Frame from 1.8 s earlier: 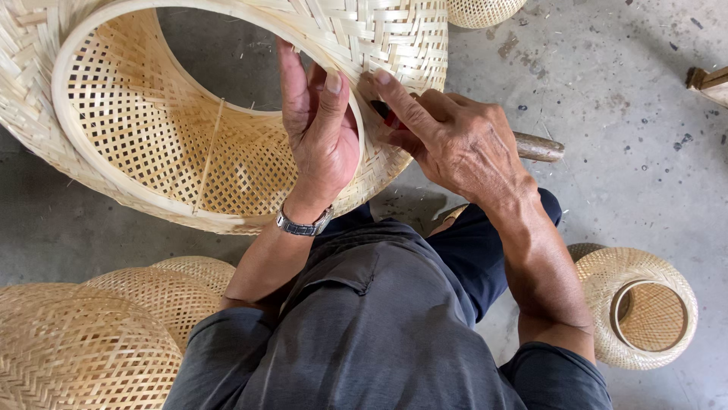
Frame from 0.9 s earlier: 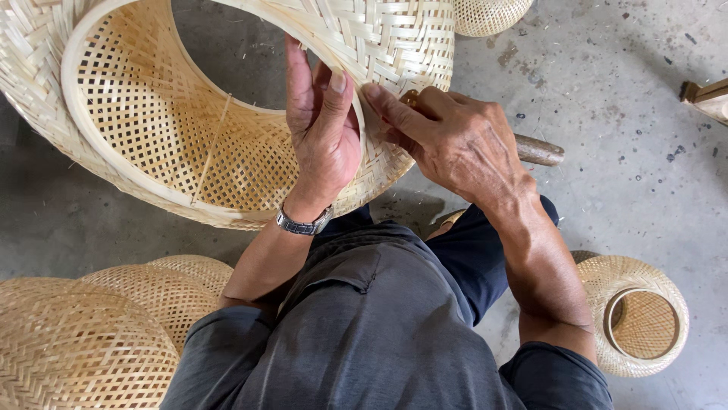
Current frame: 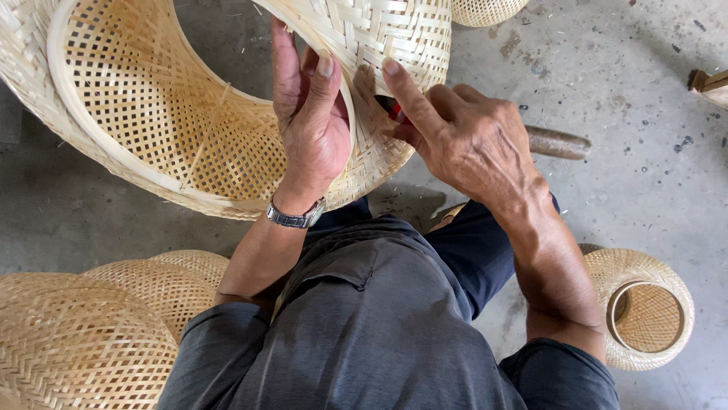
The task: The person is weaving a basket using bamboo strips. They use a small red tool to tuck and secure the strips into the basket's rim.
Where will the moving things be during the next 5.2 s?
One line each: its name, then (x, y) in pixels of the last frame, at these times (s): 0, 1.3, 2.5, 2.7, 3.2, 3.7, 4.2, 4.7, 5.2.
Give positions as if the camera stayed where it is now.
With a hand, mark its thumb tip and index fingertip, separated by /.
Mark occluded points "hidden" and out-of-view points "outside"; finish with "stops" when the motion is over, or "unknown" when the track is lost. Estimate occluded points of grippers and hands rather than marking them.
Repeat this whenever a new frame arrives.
large woven bamboo basket: (230, 97) (226, 94) (247, 93) stops
small knife with red-wrapped handle: (398, 113) (516, 59) (447, 133) (441, 133) (417, 149) (414, 137) stops
left hand: (325, 72)/(286, 26) (318, 70)/(274, 11) (365, 86)/(264, 19) (370, 92)/(257, 32) (357, 89)/(242, 28) (366, 94)/(260, 31) (370, 98)/(271, 32) (363, 99)/(265, 34) (360, 99)/(262, 42)
right hand: (391, 131)/(391, 66) (505, 62)/(533, 20) (448, 137)/(438, 122) (445, 133)/(437, 118) (410, 160)/(417, 142) (408, 154)/(421, 129) (408, 150)/(419, 133) (411, 152)/(422, 133) (405, 153)/(419, 142)

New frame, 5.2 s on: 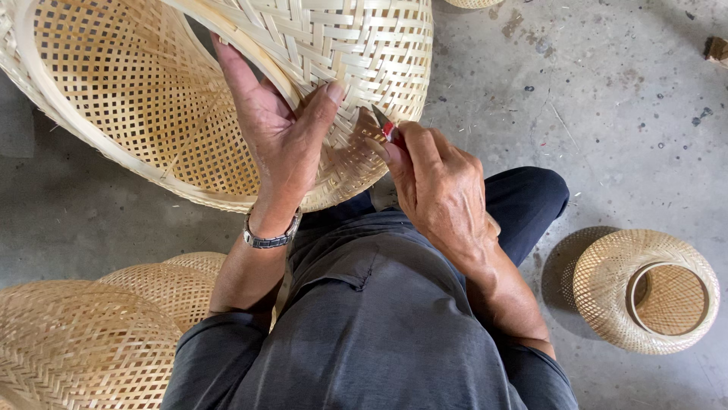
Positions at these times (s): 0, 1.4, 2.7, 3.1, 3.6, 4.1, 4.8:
small knife with red-wrapped handle: (390, 131) (396, 137) (392, 134) (444, 152) (392, 148) (420, 146) (403, 133)
left hand: (336, 91)/(226, 38) (342, 101)/(235, 50) (343, 98)/(246, 44) (319, 92)/(255, 41) (327, 93)/(256, 36) (343, 91)/(255, 32) (349, 101)/(262, 51)
right hand: (382, 145)/(397, 133) (385, 149)/(404, 116) (381, 134)/(387, 104) (409, 146)/(433, 121) (394, 130)/(393, 106) (415, 154)/(424, 113) (403, 145)/(413, 124)

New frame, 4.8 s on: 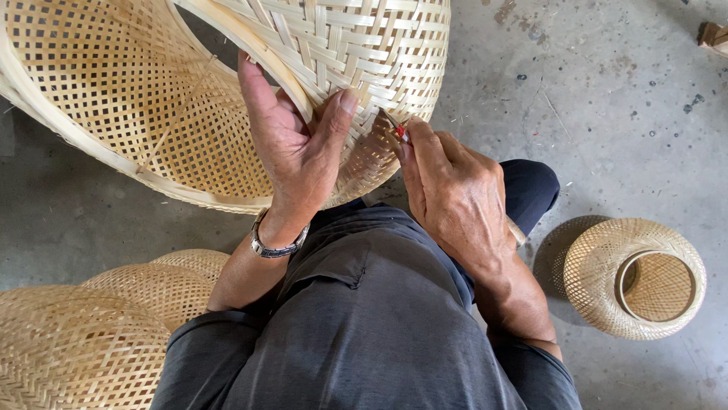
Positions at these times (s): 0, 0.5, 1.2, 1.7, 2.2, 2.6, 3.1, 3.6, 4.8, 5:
large woven bamboo basket: (227, 93) (227, 92) (223, 89) (223, 87) (239, 70) (246, 65) (244, 65) (236, 69) (213, 70) (212, 69)
small knife with red-wrapped handle: (403, 133) (407, 128) (420, 157) (416, 153) (444, 130) (420, 130) (424, 125) hidden (461, 82) (427, 90)
left hand: (347, 100)/(255, 48) (349, 99)/(255, 40) (349, 97)/(263, 48) (346, 98)/(262, 49) (323, 92)/(235, 29) (335, 97)/(247, 29) (339, 100)/(260, 41) (344, 102)/(252, 41) (326, 94)/(243, 45) (331, 89)/(244, 40)
right hand: (402, 146)/(412, 124) (407, 142)/(413, 133) (381, 146)/(389, 110) (380, 148)/(380, 111) (437, 133)/(444, 89) (406, 142)/(445, 75) (405, 137)/(436, 73) (429, 121)/(441, 82) (455, 93)/(456, 77) (417, 110)/(442, 65)

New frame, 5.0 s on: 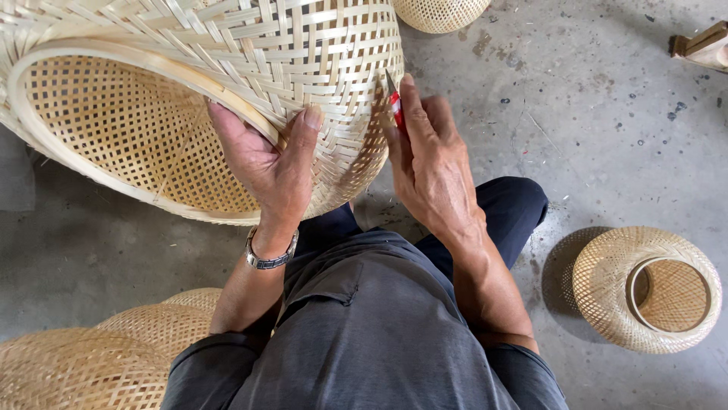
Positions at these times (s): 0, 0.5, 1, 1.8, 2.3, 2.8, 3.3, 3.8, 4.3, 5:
large woven bamboo basket: (200, 102) (199, 103) (190, 98) (196, 120) (206, 130) (216, 127) stops
small knife with red-wrapped handle: (397, 108) (381, 107) (353, 125) (427, 130) (412, 162) (385, 153) (386, 152) (389, 158) (388, 151) (390, 149)
left hand: (310, 113)/(228, 76) (308, 114)/(226, 81) (305, 113)/(226, 75) (310, 111)/(253, 72) (334, 109)/(245, 55) (342, 119)/(261, 72) (344, 119)/(267, 73) (336, 118)/(275, 73) (342, 121)/(284, 86) (341, 122)/(279, 82)
right hand: (390, 126)/(408, 84) (379, 128)/(383, 96) (366, 145)/(354, 117) (431, 127)/(414, 124) (409, 169)/(414, 139) (383, 169)/(391, 128) (388, 166)/(390, 131) (391, 173)/(393, 137) (385, 167)/(393, 132) (385, 159)/(390, 134)

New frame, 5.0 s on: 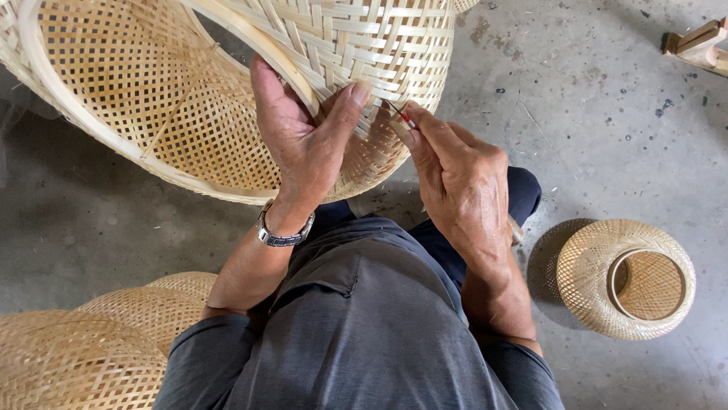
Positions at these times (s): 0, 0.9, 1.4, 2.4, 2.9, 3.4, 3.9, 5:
small knife with red-wrapped handle: (407, 118) (402, 121) (406, 127) (405, 105) (400, 115) (395, 115) (422, 126) (428, 113)
left hand: (357, 90)/(295, 44) (349, 86)/(305, 53) (341, 84)/(305, 52) (348, 90)/(312, 56) (349, 93)/(316, 60) (347, 94)/(311, 61) (348, 99)/(307, 64) (332, 70)/(315, 34)
right hand: (403, 128)/(407, 103) (402, 133)/(406, 106) (408, 140)/(411, 115) (408, 125)/(415, 103) (401, 132)/(407, 102) (392, 132)/(406, 101) (388, 121)/(398, 84) (398, 114)/(403, 79)

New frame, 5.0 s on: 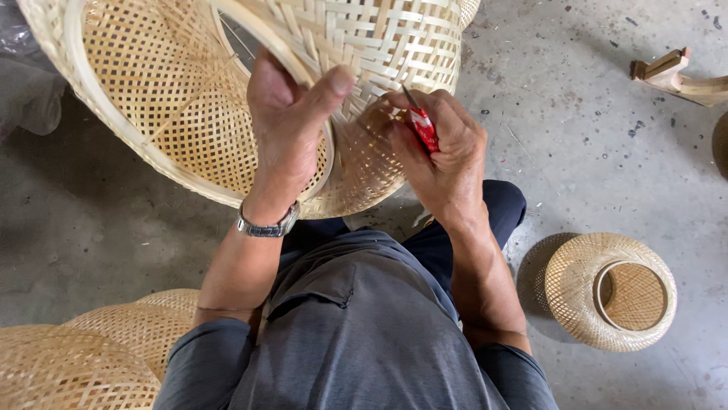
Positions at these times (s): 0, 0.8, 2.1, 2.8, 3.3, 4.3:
small knife with red-wrapped handle: (423, 126) (424, 121) (446, 157) (433, 137) (434, 135) (413, 132)
left hand: (336, 86)/(318, 52) (370, 79)/(331, 48) (352, 95)/(313, 60) (356, 99)/(313, 59) (334, 70)/(306, 33) (360, 90)/(321, 57)
right hand: (395, 127)/(400, 95) (418, 132)/(429, 105) (408, 146)/(432, 117) (402, 140)/(408, 108) (403, 136)/(409, 101) (409, 142)/(421, 125)

